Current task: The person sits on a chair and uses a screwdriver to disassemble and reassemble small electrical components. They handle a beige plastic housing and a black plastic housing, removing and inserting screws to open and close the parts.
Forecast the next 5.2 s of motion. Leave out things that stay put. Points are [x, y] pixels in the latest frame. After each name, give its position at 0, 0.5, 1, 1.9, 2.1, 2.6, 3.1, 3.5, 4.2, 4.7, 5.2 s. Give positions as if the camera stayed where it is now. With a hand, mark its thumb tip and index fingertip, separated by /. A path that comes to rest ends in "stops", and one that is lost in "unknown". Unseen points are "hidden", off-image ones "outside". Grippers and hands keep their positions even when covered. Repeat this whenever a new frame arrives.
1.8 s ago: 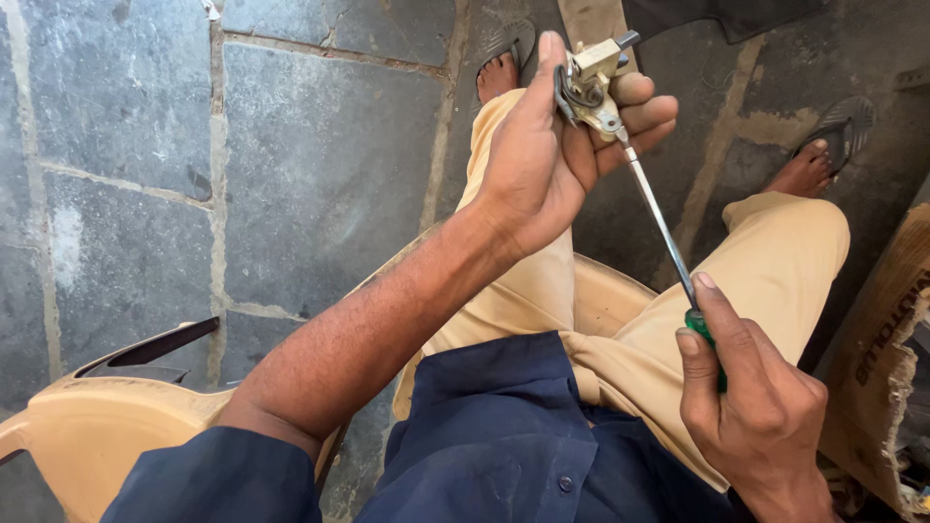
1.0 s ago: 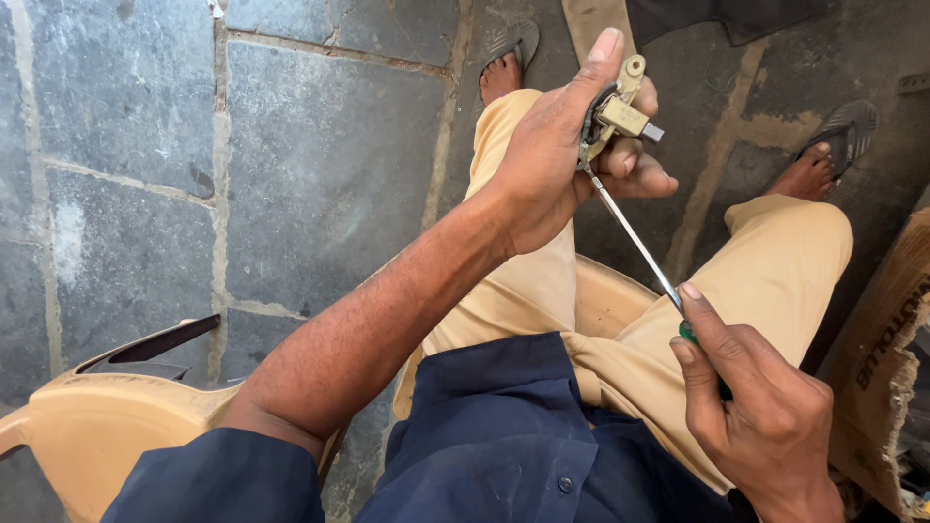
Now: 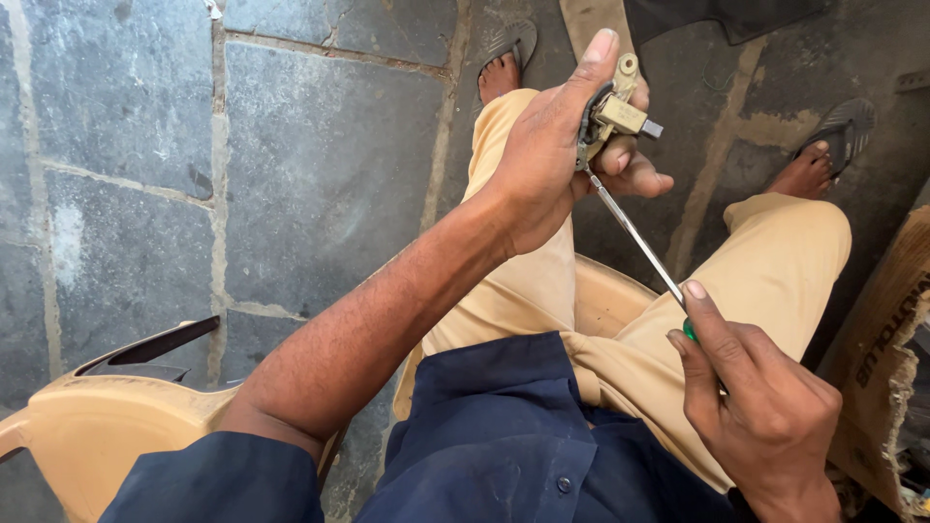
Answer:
beige plastic electrical component: [613, 112] [612, 111] [615, 107] [700, 255] [708, 271] [713, 277] [712, 271] [686, 197] [681, 196] [652, 151] [634, 139]
green-handled screwdriver: [666, 279] [666, 276] [696, 277] [799, 289] [795, 295] [763, 329] [829, 311] [855, 279] [789, 288] [767, 265] [733, 268]
left hand: [589, 38]/[643, 116] [584, 41]/[638, 112] [571, 69]/[646, 93] [683, 201]/[732, 245] [686, 220]/[727, 260] [715, 222]/[726, 259] [722, 264]/[741, 243] [700, 225]/[700, 154] [698, 231]/[700, 152] [611, 111]/[663, 130] [593, 94]/[671, 111]
right hand: [676, 332]/[690, 282] [682, 330]/[697, 286] [689, 333]/[716, 302] [709, 328]/[781, 299] [704, 323]/[743, 297] [712, 328]/[745, 314] [735, 321]/[776, 303] [787, 322]/[830, 258] [740, 326]/[811, 279] [744, 331]/[825, 293] [730, 331]/[788, 305]

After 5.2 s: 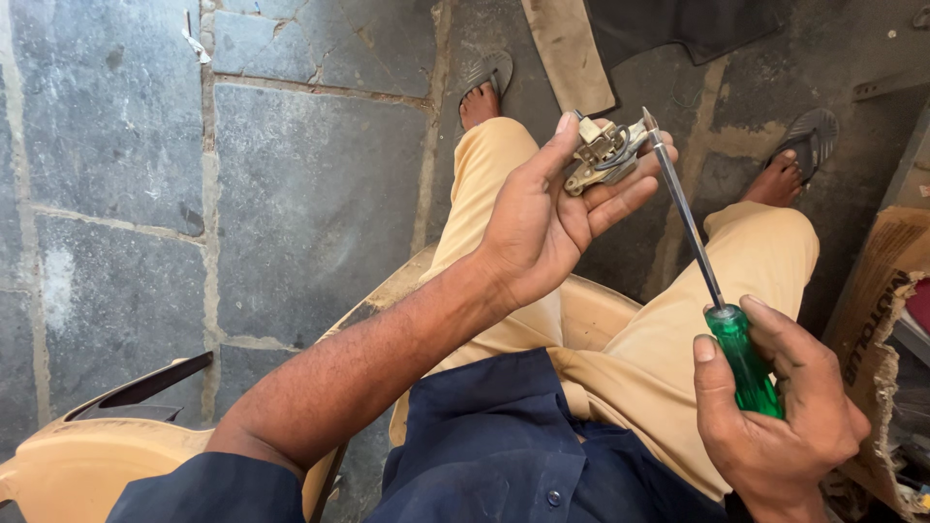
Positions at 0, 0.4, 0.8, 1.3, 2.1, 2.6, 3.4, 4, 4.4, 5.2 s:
beige plastic electrical component: [604, 153] [594, 148] [570, 121] [579, 134] [573, 148] [618, 169] [701, 288] [695, 301] [696, 288] [687, 282]
green-handled screwdriver: [706, 272] [699, 289] [682, 233] [672, 236] [667, 243] [766, 267] [802, 284] [743, 326] [713, 331] [701, 329]
left hand: [563, 111]/[638, 125] [556, 120]/[612, 117] [542, 98]/[582, 80] [569, 93]/[581, 84] [589, 117]/[576, 109] [604, 140]/[641, 121] [710, 337]/[740, 288] [701, 336]/[730, 284] [699, 320]/[725, 274] [691, 316]/[722, 272]
right hand: [707, 333]/[760, 306] [701, 336]/[742, 311] [687, 279]/[711, 249] [671, 266]/[692, 237] [675, 271]/[697, 240] [746, 324]/[758, 292] [723, 306]/[721, 305] [718, 331]/[738, 324] [709, 339]/[724, 315] [709, 342]/[721, 312]

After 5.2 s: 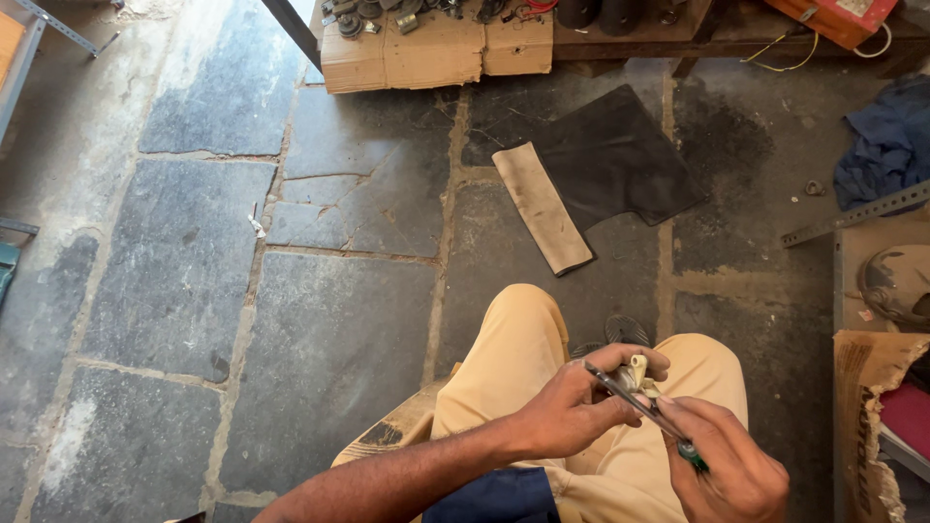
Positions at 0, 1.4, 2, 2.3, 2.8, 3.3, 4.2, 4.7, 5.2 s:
beige plastic electrical component: [636, 376] [636, 394] [627, 390] [627, 391] [580, 328] [566, 318] stops
green-handled screwdriver: [657, 418] [645, 414] [646, 416] [642, 418] [667, 398] [667, 393] [675, 389] [656, 393] [659, 389]
left hand: [641, 403]/[660, 366] [661, 441]/[654, 394] [657, 435]/[649, 392] [657, 439]/[643, 389] [616, 347]/[599, 323] [602, 329]/[584, 310] [562, 287]/[568, 300] [574, 291]/[565, 297] [576, 296]/[565, 294]
right hand: [666, 430]/[669, 401] [658, 439]/[665, 415] [655, 435]/[664, 410] [656, 438]/[661, 410] [651, 427]/[671, 394] [653, 422]/[673, 397] stops

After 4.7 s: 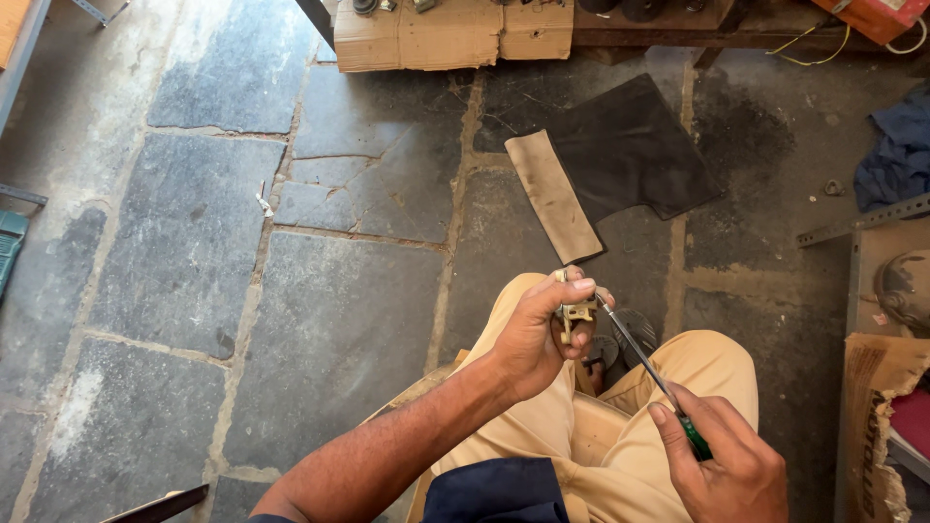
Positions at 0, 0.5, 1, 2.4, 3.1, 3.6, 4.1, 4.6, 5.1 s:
green-handled screwdriver: [664, 388] [667, 383] [676, 383] [666, 383] [665, 382] [666, 383] [688, 379] [709, 380] [711, 380]
left hand: [585, 282]/[576, 288] [587, 288]/[576, 285] [591, 292]/[574, 286] [582, 286]/[564, 280] [579, 282]/[567, 282] [580, 285]/[570, 283] [590, 305]/[583, 295] [589, 308]/[580, 303] [596, 310]/[585, 300]
right hand: [658, 409]/[668, 389] [660, 411]/[676, 380] [676, 407]/[691, 372] [670, 406]/[680, 375] [670, 409]/[681, 380] [676, 408]/[685, 379] [698, 397]/[712, 370] [714, 398]/[729, 372] [718, 398]/[733, 376]

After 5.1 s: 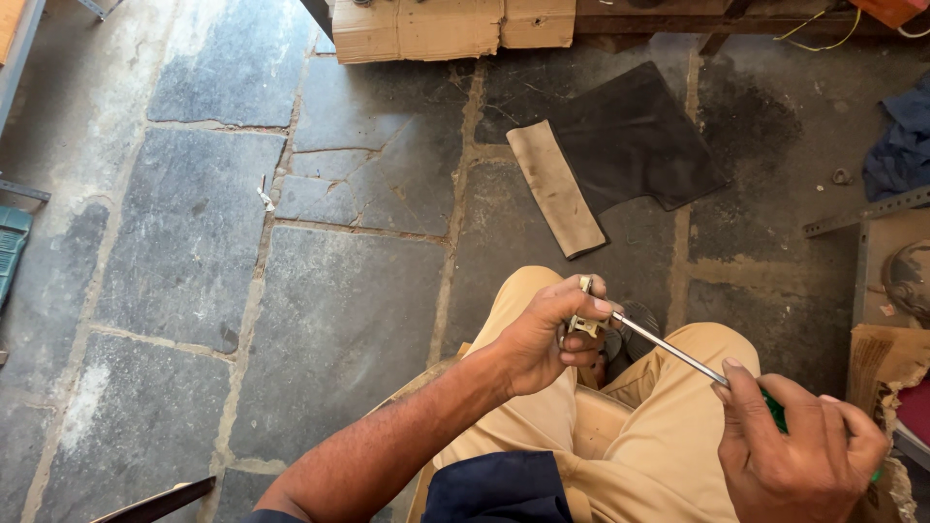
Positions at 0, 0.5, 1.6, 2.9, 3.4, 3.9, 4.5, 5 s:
beige plastic electrical component: [584, 320] [579, 304] [579, 309] [579, 309] [580, 310] [579, 302] stops
green-handled screwdriver: [716, 378] [694, 378] [694, 380] [703, 374] stops
left hand: [600, 308]/[589, 297] [591, 283]/[582, 275] [594, 293]/[583, 279] [592, 290]/[583, 281] [595, 295]/[584, 279] [592, 280]/[580, 271] [598, 287]/[586, 282] [597, 274]/[591, 279]
right hand: [724, 396]/[740, 373] [707, 395]/[724, 379] [700, 394]/[718, 376] [709, 391]/[726, 376] [708, 392]/[725, 376] [706, 390]/[721, 378] stops

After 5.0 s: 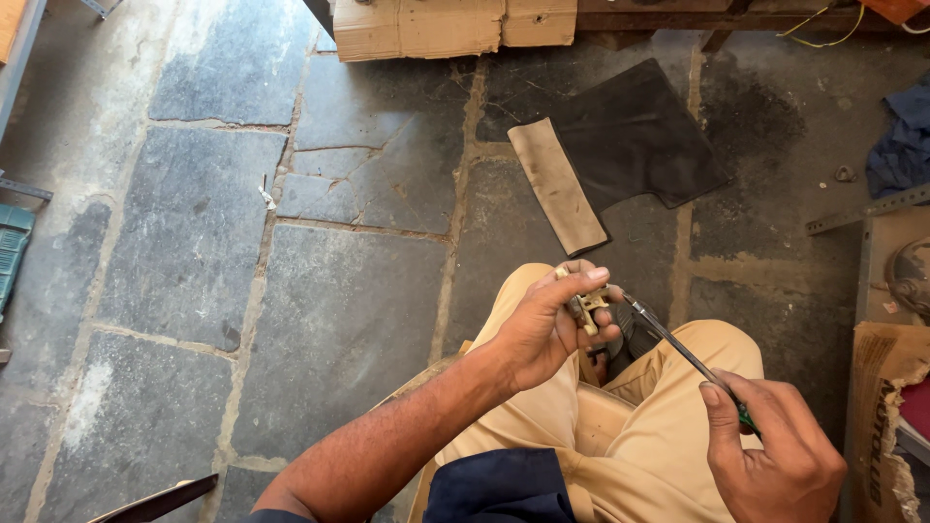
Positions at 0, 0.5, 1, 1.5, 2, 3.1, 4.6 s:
beige plastic electrical component: [584, 302] [599, 309] [607, 313] [600, 308] [597, 299] [599, 318] [648, 391]
green-handled screwdriver: [705, 370] [715, 359] [719, 365] [696, 378] [717, 389] [733, 389] [708, 401]
left hand: [597, 272]/[591, 278] [612, 282]/[608, 272] [616, 289]/[610, 267] [603, 287]/[605, 259] [581, 267]/[605, 256] [599, 286]/[601, 282] [646, 348]/[671, 348]
right hand: [706, 383]/[721, 374] [724, 379]/[737, 377] [723, 382]/[740, 383] [709, 395]/[704, 368] [752, 396]/[709, 360] [785, 397]/[742, 394] [651, 413]/[691, 394]

